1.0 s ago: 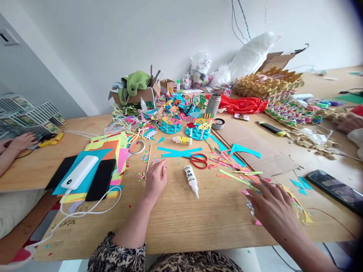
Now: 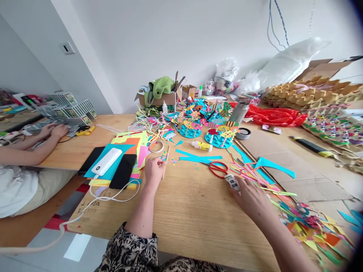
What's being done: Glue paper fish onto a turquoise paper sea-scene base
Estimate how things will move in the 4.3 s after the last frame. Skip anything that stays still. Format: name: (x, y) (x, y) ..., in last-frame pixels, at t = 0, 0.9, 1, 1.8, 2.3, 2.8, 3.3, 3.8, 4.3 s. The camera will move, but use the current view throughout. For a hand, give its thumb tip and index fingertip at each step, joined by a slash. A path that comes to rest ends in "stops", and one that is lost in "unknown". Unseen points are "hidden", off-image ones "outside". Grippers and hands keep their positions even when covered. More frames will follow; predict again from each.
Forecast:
white glue bottle: (234, 184) (240, 190) stops
thin wooden stick: (166, 162) (173, 149) (177, 149) (196, 159) (196, 160) (196, 163) (174, 178) (174, 175) (183, 183)
left hand: (165, 161)/(163, 164) (167, 161)/(167, 163) (171, 161)/(171, 163) (181, 165)/(184, 171) (182, 168)/(183, 170) (175, 163)/(176, 165) (159, 155)/(159, 158) (142, 154)/(149, 160) (145, 154)/(152, 161)
right hand: (234, 186)/(233, 180) (191, 166)/(190, 168) (183, 161)/(182, 163) (196, 154)/(196, 161) (197, 156)/(196, 163) (193, 160)/(194, 169) (174, 179)/(177, 185) (174, 173)/(177, 180) (184, 181)/(186, 188)

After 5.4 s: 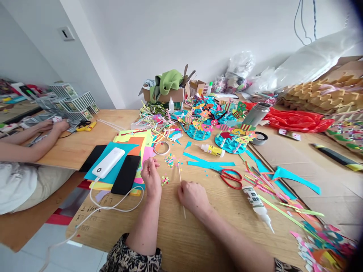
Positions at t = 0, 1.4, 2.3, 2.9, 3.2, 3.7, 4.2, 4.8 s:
thin wooden stick: (182, 190) (179, 173) (179, 173) (179, 173) (179, 173) (179, 173) (179, 173) (181, 164)
right hand: (184, 188)/(184, 194) (213, 181)/(205, 175) (204, 193)/(194, 185) (180, 187)/(173, 187) (173, 181)/(168, 183) (181, 174)/(177, 174) (190, 173)/(186, 174) (186, 174)/(187, 176)

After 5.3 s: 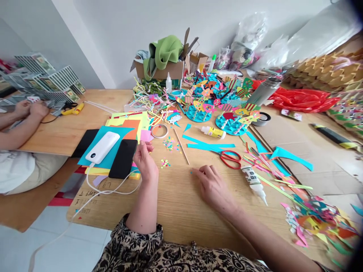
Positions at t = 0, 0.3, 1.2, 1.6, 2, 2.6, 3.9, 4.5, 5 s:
white glue bottle: (254, 183) (254, 183) (259, 175) (261, 171) (272, 164) hidden hidden hidden hidden
yellow-label glue bottle: (214, 132) (214, 132) (214, 132) (214, 132) (214, 132) (214, 132) (220, 133) (226, 135) (226, 135)
left hand: (142, 141)/(151, 149) (140, 141)/(150, 150) (145, 141)/(154, 150) (155, 143)/(161, 151) stops
right hand: (201, 176)/(193, 169) (179, 174)/(175, 171) (233, 176)/(235, 163) (260, 178)/(263, 167) (246, 164)/(242, 162) (243, 160)/(240, 161) (221, 133)/(216, 130) (199, 135)/(198, 135) (201, 143)/(194, 142)

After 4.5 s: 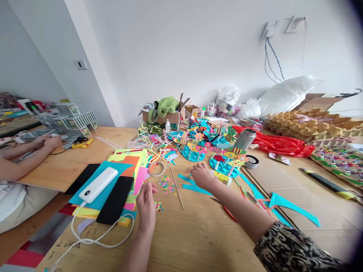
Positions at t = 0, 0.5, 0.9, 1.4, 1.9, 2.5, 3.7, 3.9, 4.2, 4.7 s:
left hand: (149, 183)/(155, 193) (149, 182)/(155, 192) (148, 182)/(154, 192) (148, 182)/(154, 192) (148, 181)/(155, 189) (118, 222)/(118, 219) outside (136, 257)/(137, 248) (159, 241)/(159, 231) (164, 233)/(165, 226)
right hand: (194, 175)/(193, 175) (195, 185)/(190, 183) (176, 179)/(179, 179) (171, 166)/(174, 167) (162, 171)/(168, 166) (181, 236)/(178, 232) (185, 245)/(181, 249) (187, 245)/(183, 248) (202, 220)/(198, 210) (187, 191)/(190, 190)

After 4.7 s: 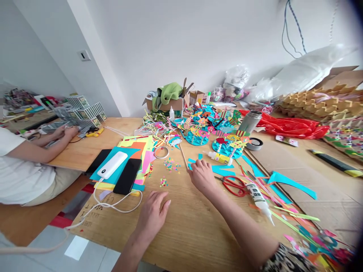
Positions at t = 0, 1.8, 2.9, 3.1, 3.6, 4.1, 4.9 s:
black smartphone: (128, 176) (131, 170) (116, 195) (115, 197) (109, 206) stops
pink paper sheet: (148, 161) (148, 161) (146, 158) (146, 158) (146, 158) (147, 155) (147, 147)
left hand: (168, 200)/(170, 195) (133, 180)/(120, 169) (114, 208)/(104, 193) (112, 211)/(103, 194) (149, 183)/(143, 173) stops
right hand: (190, 170)/(193, 169) (150, 157)/(152, 160) (149, 157)/(149, 160) (149, 157)/(149, 160) (149, 157)/(149, 159) (150, 152)/(151, 155) (152, 142)/(151, 144)

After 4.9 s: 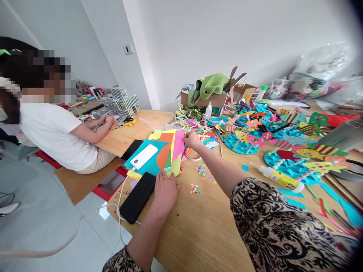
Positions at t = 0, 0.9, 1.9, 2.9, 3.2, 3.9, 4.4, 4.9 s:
pink paper sheet: (179, 144) (262, 236) (255, 238) (229, 223) (229, 212) (230, 215) (263, 234) (278, 253)
left hand: (179, 185)/(172, 174) (180, 181)/(172, 175) (205, 213)/(202, 194) (206, 215)/(199, 204) (210, 220)/(202, 213) (215, 237)/(207, 241) (217, 206)/(216, 210) (221, 223)/(222, 227)
right hand: (184, 140)/(183, 142) (307, 233)/(324, 254) (307, 240)/(303, 246) (272, 228)/(260, 215) (268, 206)/(261, 195) (259, 199)/(257, 195) outside outside

